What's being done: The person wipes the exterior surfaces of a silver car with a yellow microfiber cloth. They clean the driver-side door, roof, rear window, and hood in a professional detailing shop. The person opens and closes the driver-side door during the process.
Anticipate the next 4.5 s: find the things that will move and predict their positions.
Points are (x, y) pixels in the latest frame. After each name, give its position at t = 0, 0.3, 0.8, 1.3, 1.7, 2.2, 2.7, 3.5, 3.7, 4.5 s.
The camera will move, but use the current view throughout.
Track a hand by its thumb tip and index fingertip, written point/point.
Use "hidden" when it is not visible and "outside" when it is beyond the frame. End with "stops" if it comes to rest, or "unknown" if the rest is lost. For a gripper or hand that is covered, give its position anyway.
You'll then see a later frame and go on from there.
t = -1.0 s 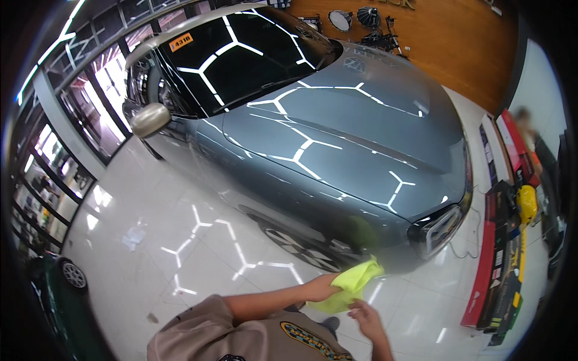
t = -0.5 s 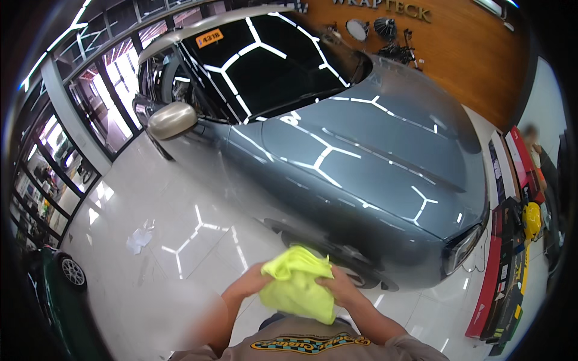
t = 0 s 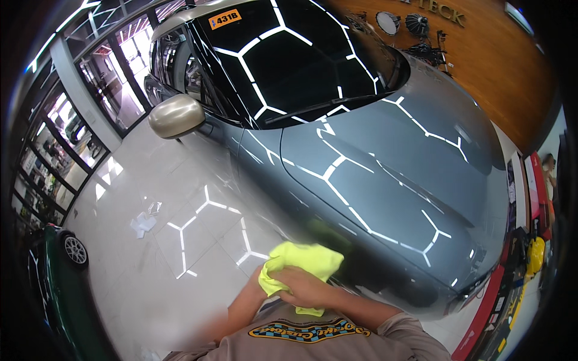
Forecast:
yellow microfiber cloth: (303, 268) (271, 196) (390, 116) (346, 99) (316, 128) (292, 139) (289, 142) (311, 131) (317, 131) (276, 128)
black windshield wiper: (305, 111) (305, 111) (323, 108) (306, 103) (319, 97) (326, 91) (327, 88) (317, 103) stops
left hand: (272, 258)/(284, 255) (285, 216)/(285, 203) (281, 129)/(281, 123) (288, 112)/(292, 105) (297, 102)/(302, 95) (299, 113)/(303, 104) (299, 108)/(305, 100) (287, 113)/(294, 107) (284, 113)/(293, 107) (290, 111)/(300, 106)
right hand: (280, 292)/(269, 273) (318, 230)/(309, 207) (388, 125)/(396, 120) (344, 118)/(342, 107) (280, 136)/(282, 131) (279, 134)/(282, 130) (285, 134)/(288, 130) (284, 136)/(290, 136) (309, 133)/(316, 137) (267, 119)/(264, 117)

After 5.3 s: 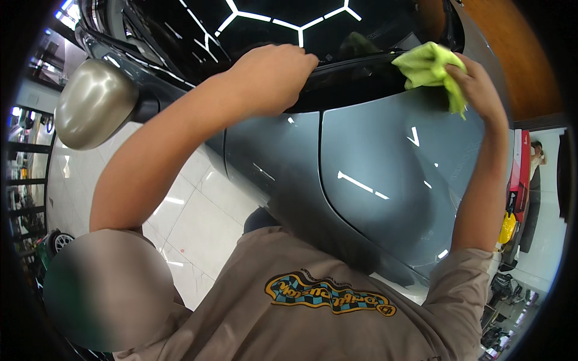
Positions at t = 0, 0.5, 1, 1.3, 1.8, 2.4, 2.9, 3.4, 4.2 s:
yellow microfiber cloth: (432, 72) (484, 52) (112, 87) (164, 18) (214, 92) (163, 46) hidden hidden (304, 326)
black windshield wiper: (354, 62) (350, 80) (350, 80) (350, 80) (350, 80) (350, 80) (350, 80) (350, 80) hidden
left hand: (286, 76)/(300, 65) (140, 102)/(147, 85) (126, 68)/(116, 56) (197, 10)/outside (248, 106)/(245, 67) (206, 70)/(224, 31) unknown
right hand: (448, 69)/(443, 64) (525, 55)/(508, 41) (199, 188)/(179, 128) (438, 198)/(440, 165) (450, 238)/(451, 215) (397, 250)/(402, 230) (353, 250)/(363, 236) (311, 206)/(325, 192) (284, 344)/(304, 324)

